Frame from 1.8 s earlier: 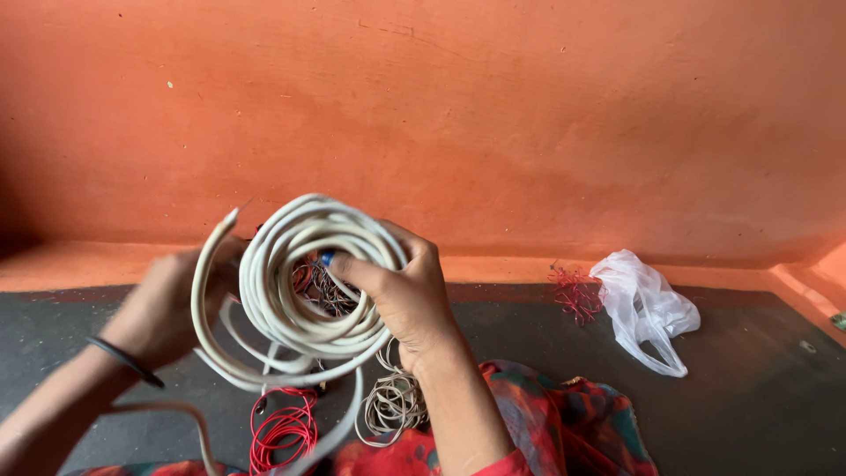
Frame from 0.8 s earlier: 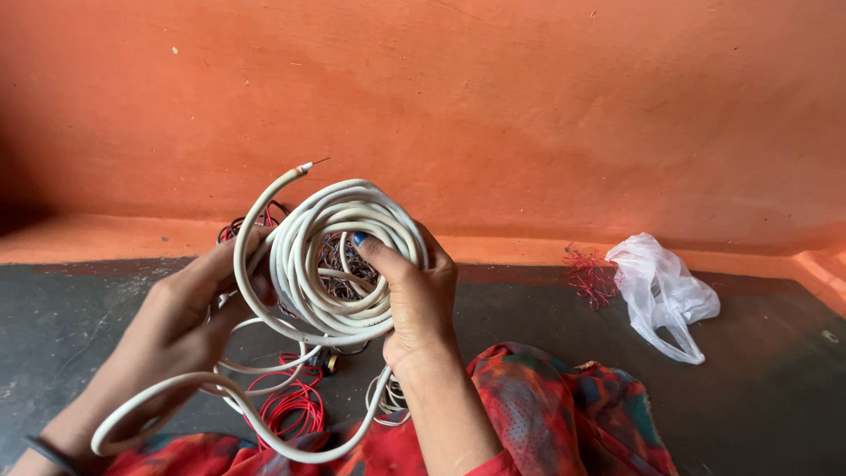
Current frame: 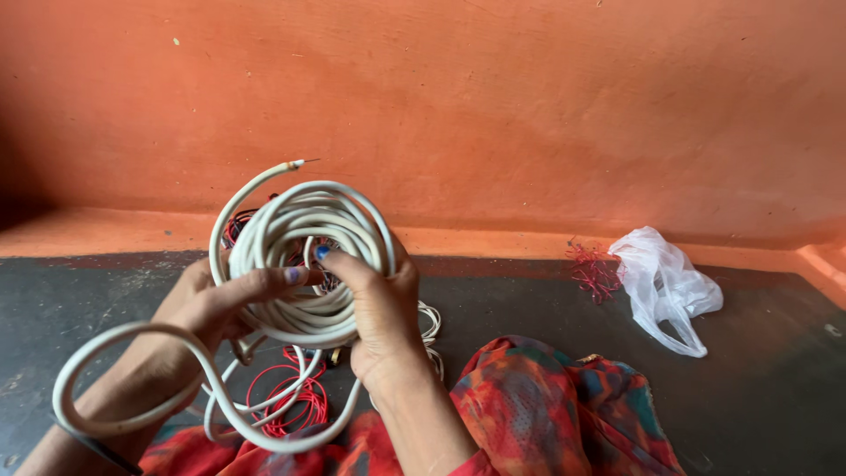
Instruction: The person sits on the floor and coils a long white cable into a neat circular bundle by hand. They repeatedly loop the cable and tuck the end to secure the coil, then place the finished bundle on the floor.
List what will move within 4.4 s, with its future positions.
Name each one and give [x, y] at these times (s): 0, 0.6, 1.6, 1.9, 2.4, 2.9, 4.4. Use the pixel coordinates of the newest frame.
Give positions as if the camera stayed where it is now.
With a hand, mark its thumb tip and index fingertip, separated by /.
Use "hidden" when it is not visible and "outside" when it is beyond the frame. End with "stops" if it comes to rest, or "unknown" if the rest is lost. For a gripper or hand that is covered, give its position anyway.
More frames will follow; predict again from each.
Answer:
long thick white coiled cable: [315, 264] [306, 272] [301, 314] [305, 356] [344, 340] [363, 305] [421, 264]
left hand: [284, 279]/[301, 279] [293, 294]/[302, 281] [293, 314]/[273, 275] [294, 352]/[282, 305] [303, 373]/[320, 274] [246, 253]/[255, 243] [119, 433]/[101, 420]
right hand: [330, 254]/[343, 228] [330, 279]/[325, 257] [270, 321]/[310, 145] [284, 381]/[272, 257] [344, 326]/[347, 232] [374, 295]/[389, 218] [443, 275]/[448, 235]

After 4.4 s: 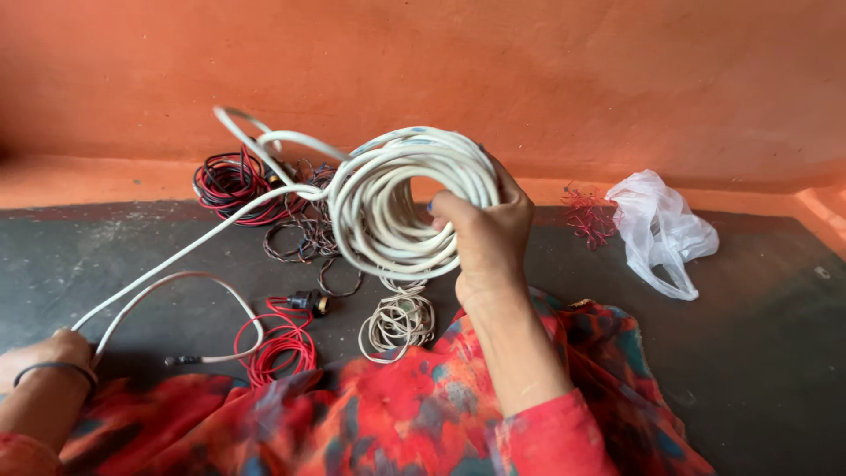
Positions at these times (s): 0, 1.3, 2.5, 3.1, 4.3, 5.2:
long thick white coiled cable: [411, 204] [359, 271] [344, 270] [367, 257] [382, 213] [336, 253]
left hand: [110, 377]/[90, 365] [254, 204]/[270, 180] [214, 210]/[240, 196] [216, 229]/[230, 221] [141, 322]/[130, 302] [258, 195]/[307, 185]
right hand: [435, 202]/[441, 160] [389, 256]/[359, 187] [351, 260]/[325, 185] [378, 243]/[364, 175] [406, 205]/[395, 130] [350, 240]/[323, 168]

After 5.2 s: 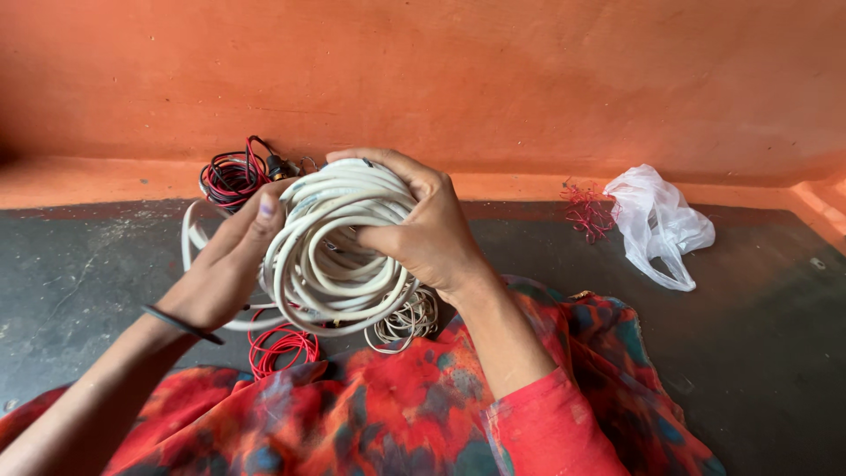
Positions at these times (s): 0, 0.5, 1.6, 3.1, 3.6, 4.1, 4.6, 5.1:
long thick white coiled cable: [344, 247] [363, 262] [291, 256] [314, 356] [327, 321] [397, 262] [371, 261] [374, 251]
left hand: [269, 191]/[314, 182] [208, 193]/[220, 185] [262, 283]/[278, 235] [306, 341]/[299, 252] [276, 322]/[297, 243] [211, 278]/[220, 321] [213, 237]/[200, 254] [179, 310]/[149, 334]
right hand: [357, 234]/[332, 165] [358, 247]/[354, 184] [327, 232]/[323, 217] [298, 386]/[300, 305] [334, 313]/[303, 246] [408, 257]/[382, 207] [392, 248]/[394, 197] [394, 229]/[409, 177]

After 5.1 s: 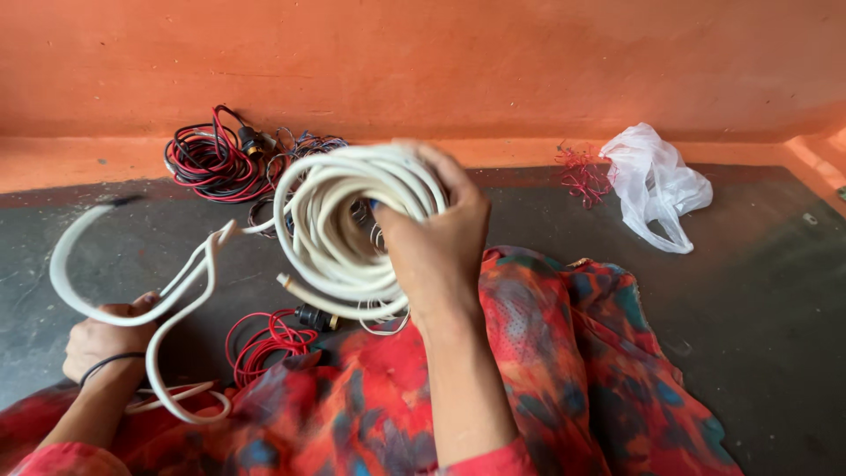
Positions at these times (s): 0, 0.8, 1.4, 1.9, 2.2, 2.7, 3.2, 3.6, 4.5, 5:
long thick white coiled cable: [361, 227] [330, 274] [324, 272] [331, 303] [305, 294] [427, 258] [354, 292] [338, 304] [348, 306] [355, 295]
left hand: [158, 297]/[128, 324] [110, 321]/[119, 317] [236, 223]/[280, 208] [200, 176]/[220, 182] [186, 194]/[205, 187] [122, 246]/[148, 242] [249, 201]/[291, 206] [278, 233]/[281, 247] [234, 264]/[323, 315] [264, 382]/[321, 268]
right hand: [382, 202]/[396, 145] [353, 267]/[365, 222] [338, 264]/[342, 197] [346, 294]/[329, 240] [338, 284]/[326, 230] [440, 242]/[454, 178] [373, 276]/[370, 221] [364, 290]/[361, 240] [364, 291]/[370, 255] [375, 285]/[383, 263]

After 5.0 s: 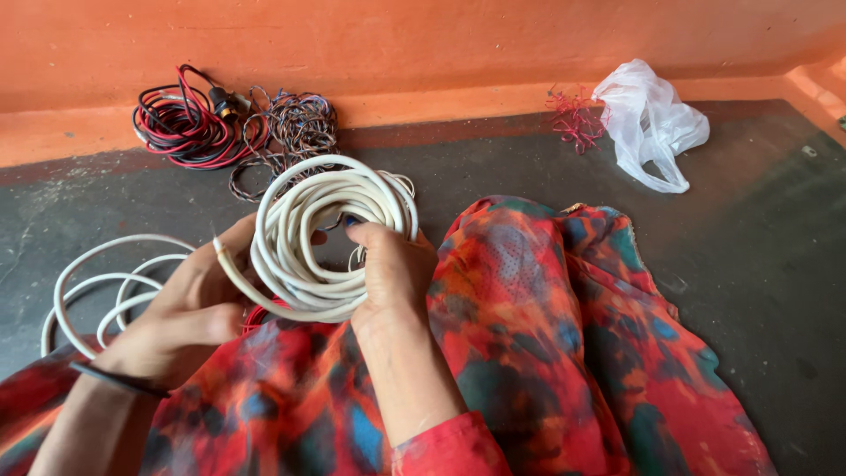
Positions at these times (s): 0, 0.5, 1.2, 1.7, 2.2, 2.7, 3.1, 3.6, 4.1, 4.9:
long thick white coiled cable: [333, 238] [311, 241] [284, 298] [268, 322] [265, 322] [302, 289] [302, 277] [318, 279] [301, 270] [270, 321]
left hand: [233, 316]/[294, 213] [308, 242]/[292, 233] [279, 271]/[264, 262] [264, 287]/[232, 227] [274, 294]/[257, 214] [254, 221]/[256, 210] [231, 209]/[228, 216] [306, 269]/[297, 241] [284, 264]/[263, 244] [270, 287]/[253, 211]
right hand: [356, 230]/[362, 208] [332, 236]/[331, 197] [184, 184]/[273, 105] [243, 246]/[252, 246] [234, 263]/[240, 266] [307, 224]/[294, 240] [315, 203]/[307, 231] [342, 208]/[331, 220] [327, 210]/[314, 208] [227, 305]/[271, 222]

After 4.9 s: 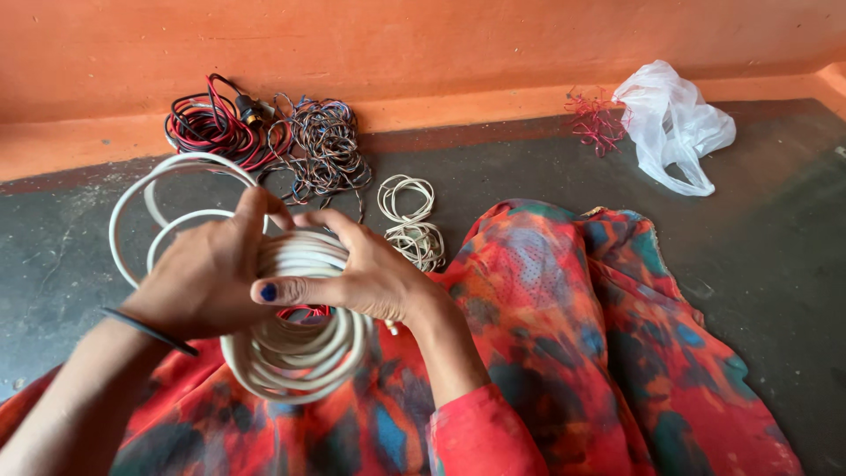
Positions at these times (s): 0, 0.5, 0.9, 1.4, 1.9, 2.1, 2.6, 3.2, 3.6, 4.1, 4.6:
long thick white coiled cable: [296, 316] [320, 309] [347, 277] [338, 263] [333, 262] [330, 259] [292, 248] [297, 324] [299, 307] [352, 240] [401, 239]
left hand: [296, 284]/[280, 211] [313, 301]/[318, 235] [283, 267]/[305, 258] [253, 221]/[260, 221] [292, 251]/[325, 255] [317, 255]/[327, 254] [272, 240]/[268, 225] [297, 311]/[310, 262] [289, 296]/[312, 243] [261, 302]/[279, 292] [211, 277]/[207, 272]
right hand: [259, 300]/[297, 221] [295, 283]/[297, 247] [346, 237]/[354, 220] [355, 210]/[365, 214] [352, 211]/[359, 209] [348, 209]/[359, 205] [324, 200]/[375, 175] [254, 295]/[294, 255] [266, 264]/[292, 241] [391, 165]/[372, 180] [430, 172]/[418, 183]

